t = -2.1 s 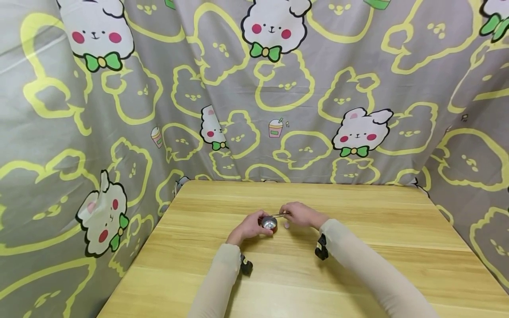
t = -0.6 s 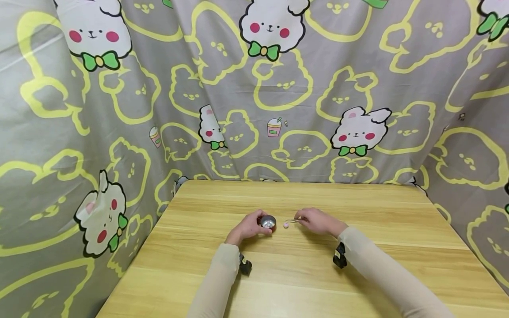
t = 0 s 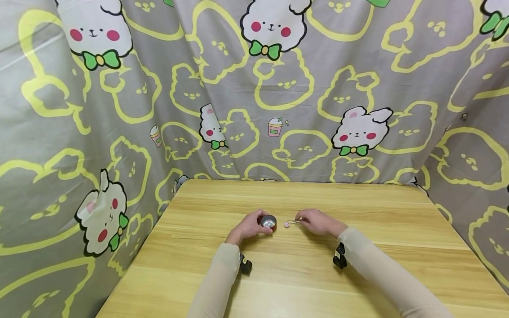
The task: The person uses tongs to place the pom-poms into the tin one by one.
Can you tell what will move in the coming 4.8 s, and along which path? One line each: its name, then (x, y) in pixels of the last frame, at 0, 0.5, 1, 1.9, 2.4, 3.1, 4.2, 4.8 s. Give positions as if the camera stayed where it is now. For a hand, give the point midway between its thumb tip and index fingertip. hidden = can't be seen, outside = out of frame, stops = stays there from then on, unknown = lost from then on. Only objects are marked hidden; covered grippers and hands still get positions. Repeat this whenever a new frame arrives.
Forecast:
small metal tongs: (295, 221) (297, 221) (299, 222) (301, 223) (301, 224) (300, 223) (291, 212) (280, 213)
pink pom-pom: (286, 224) (288, 225) (290, 225) (292, 226) (292, 226) (292, 225) (282, 213) (271, 216)
right hand: (299, 223) (299, 224) (301, 225) (302, 226) (302, 227) (303, 225) (291, 214) (280, 216)

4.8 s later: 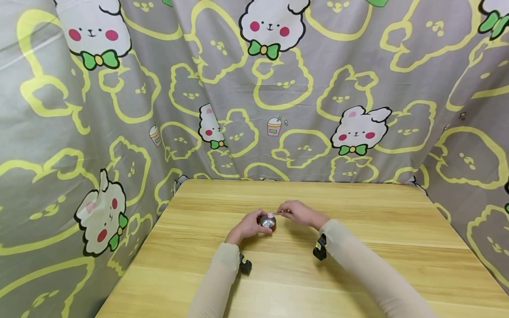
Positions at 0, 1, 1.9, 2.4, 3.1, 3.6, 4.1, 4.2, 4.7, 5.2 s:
small metal tongs: (279, 213) (279, 217) (291, 214) (306, 213) (318, 214) (308, 217) (304, 220) stops
right hand: (280, 215) (280, 219) (294, 218) (309, 216) (319, 217) (311, 221) (306, 223) stops

